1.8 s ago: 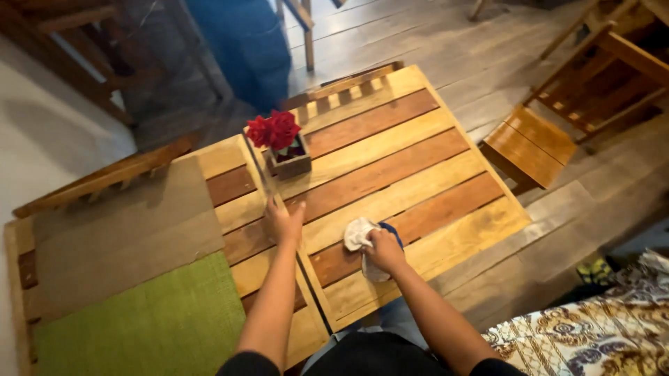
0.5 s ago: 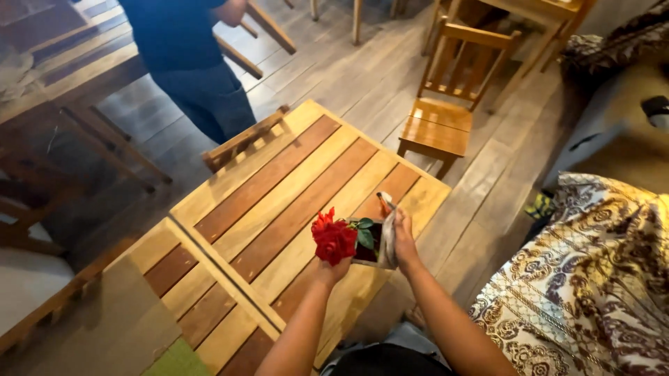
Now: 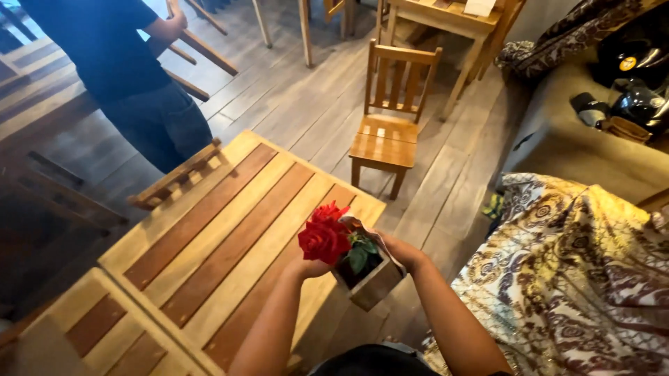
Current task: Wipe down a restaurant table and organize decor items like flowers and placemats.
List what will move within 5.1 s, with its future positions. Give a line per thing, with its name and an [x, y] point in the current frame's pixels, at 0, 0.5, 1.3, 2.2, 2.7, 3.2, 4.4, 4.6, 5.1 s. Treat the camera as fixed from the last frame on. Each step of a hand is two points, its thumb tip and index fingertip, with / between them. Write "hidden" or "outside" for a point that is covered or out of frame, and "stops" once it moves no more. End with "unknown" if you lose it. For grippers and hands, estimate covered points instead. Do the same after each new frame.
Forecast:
wooden planter with red roses: [353, 261] [389, 222] [371, 203] [283, 250] [306, 249] [469, 232] [450, 116] [433, 105] [435, 70]
white, blue and orange cleaning cloth: [374, 240] [419, 188] [411, 187] [337, 259] [313, 221] [313, 221] hidden hidden hidden
left hand: [340, 254]/[343, 245] [388, 220]/[388, 217] [355, 192]/[353, 180] [278, 252]/[271, 239] [307, 258]/[306, 247] [437, 253]/[436, 228] [423, 131]/[422, 131] [410, 120]/[408, 121] [416, 86]/[411, 87]
right hand: [370, 232]/[357, 237] [400, 212]/[383, 213] [403, 189]/[376, 186] [341, 246]/[335, 248] [345, 234]/[342, 228] [488, 240]/[464, 237] [468, 123]/[460, 123] [450, 108]/[447, 111] [450, 72]/[446, 79]

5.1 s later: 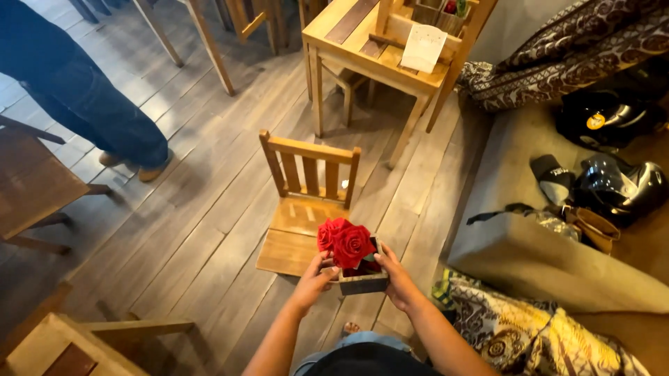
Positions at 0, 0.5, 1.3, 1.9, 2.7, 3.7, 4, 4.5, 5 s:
wooden planter with red roses: [355, 259] [360, 220] [391, 184] [428, 145] [413, 76] [423, 52] [409, 44] [415, 40] [415, 40]
left hand: [333, 268]/[330, 253] [340, 230]/[337, 218] [371, 191]/[370, 185] [411, 157]/[406, 151] [400, 85]/[395, 84] [407, 52]/[404, 41] [397, 50]/[386, 46] [410, 61]/[404, 61] [397, 97]/[392, 95]
right hand: [379, 255]/[378, 243] [382, 219]/[380, 213] [412, 188]/[412, 186] [451, 158]/[448, 155] [426, 91]/[430, 93] [428, 69]/[433, 67] [419, 59]/[421, 64] [420, 59]/[417, 62] [424, 98]/[420, 100]

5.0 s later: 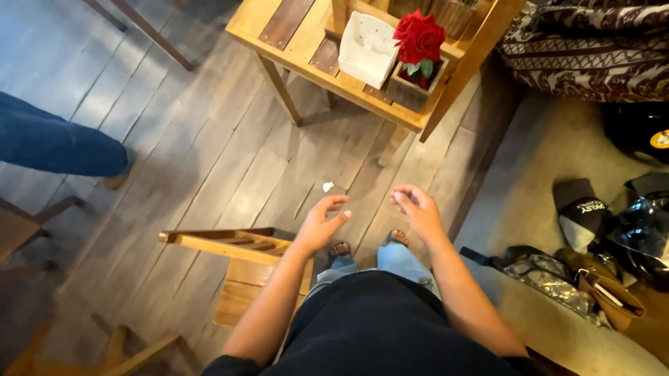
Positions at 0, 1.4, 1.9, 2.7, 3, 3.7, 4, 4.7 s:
left hand: [348, 215]/[346, 200] outside outside outside outside outside outside outside
right hand: [399, 195]/[395, 191] outside outside outside outside outside outside outside

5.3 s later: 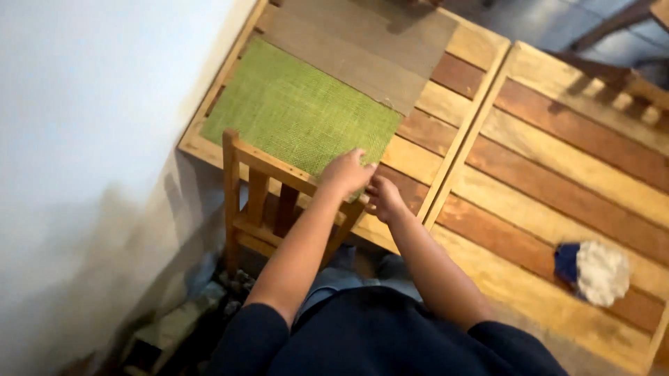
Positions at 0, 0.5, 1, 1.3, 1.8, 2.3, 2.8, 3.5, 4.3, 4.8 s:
white, blue and orange cleaning cloth: [593, 272] [593, 272] [593, 272] [593, 272] [593, 272] [615, 316] [605, 332] [522, 282] [640, 303] [575, 256]
green woven placemat: [301, 113] [319, 123] [399, 158] [453, 176] [508, 203] [512, 223] [550, 248] [595, 295] outside outside
left hand: [375, 160]/[368, 147] [368, 183]/[379, 162] [442, 223]/[455, 207] [493, 235]/[503, 218] [519, 248]/[523, 228] [540, 287]/[544, 268] [543, 287]/[555, 275] [490, 265]/[518, 245] [538, 243]/[545, 212] [523, 221]/[511, 192]
right hand: [372, 173]/[365, 177] [371, 167]/[375, 161] [452, 217]/[462, 194] [508, 234]/[522, 212] [593, 264]/[590, 247] [573, 308]/[602, 301] [577, 330]/[587, 330] [505, 278]/[526, 276] [637, 286]/[664, 291] [535, 249]/[560, 228]

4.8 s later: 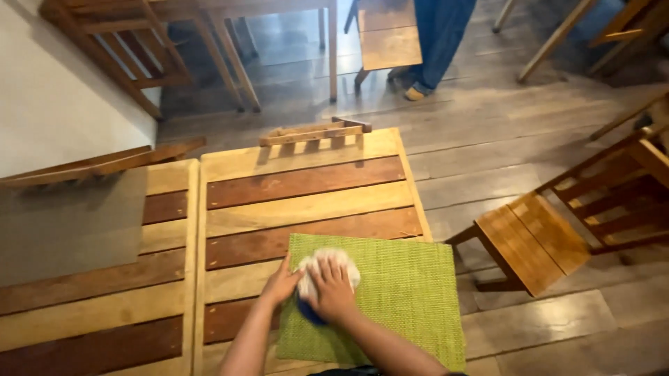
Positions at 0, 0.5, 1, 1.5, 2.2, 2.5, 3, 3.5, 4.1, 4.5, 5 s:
white, blue and orange cleaning cloth: [326, 282] [424, 268] [331, 326] [347, 319] [421, 260] [319, 283] [452, 301] [336, 352] [434, 329] [470, 361] [361, 295]
green woven placemat: [371, 301] [371, 301] [371, 301] [371, 301] [371, 301] [371, 301] [371, 301] [371, 301] [394, 305] [417, 290] [335, 275]
left hand: [303, 270]/[287, 252] [306, 277]/[288, 255] [303, 285]/[295, 252] [310, 302]/[297, 253] [309, 300]/[293, 253] [302, 278]/[291, 258] [317, 291]/[296, 253] [316, 300]/[305, 259] [332, 365]/[356, 337] [377, 293]/[378, 300] [287, 251]/[282, 242]
right hand: [307, 295]/[312, 264] [404, 255]/[428, 241] [312, 331]/[323, 301] [325, 315]/[350, 298] [406, 247]/[427, 238] [296, 296]/[304, 272] [436, 276]/[465, 278] [316, 352]/[326, 326] [445, 330]/[434, 329] [498, 374]/[492, 352] [371, 296]/[372, 290]

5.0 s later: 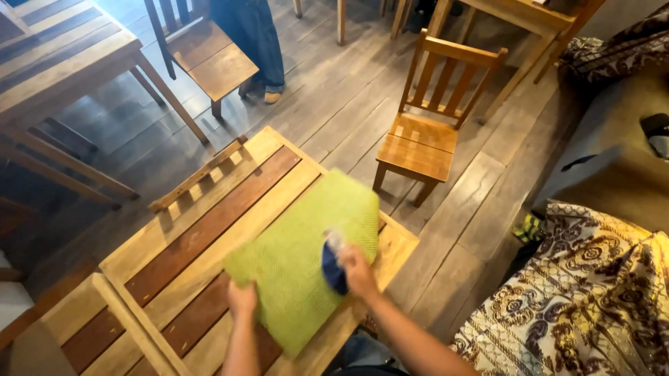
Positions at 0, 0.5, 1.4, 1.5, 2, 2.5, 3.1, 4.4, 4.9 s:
white, blue and orange cleaning cloth: [334, 261] [350, 226] [347, 221] [353, 206] [269, 290] [327, 188] [314, 252] [324, 280] [193, 295]
green woven placemat: [303, 259] [317, 250] [293, 238] [293, 238] [293, 238] [293, 238] [293, 238] [290, 257] [291, 277]
left hand: [254, 276]/[244, 273] [263, 279]/[256, 276] [256, 274]/[246, 266] [254, 275]/[245, 268] [252, 275]/[244, 268] [255, 274]/[247, 268] [253, 277]/[245, 271] [259, 287]/[257, 280] [278, 303]/[287, 305]
right hand: [342, 256]/[340, 251] [344, 243]/[344, 223] [344, 234]/[353, 216] [345, 212]/[356, 195] [278, 316]/[265, 297] [317, 199]/[325, 180] [321, 277]/[318, 255] [325, 283]/[331, 272] [274, 317]/[277, 301]

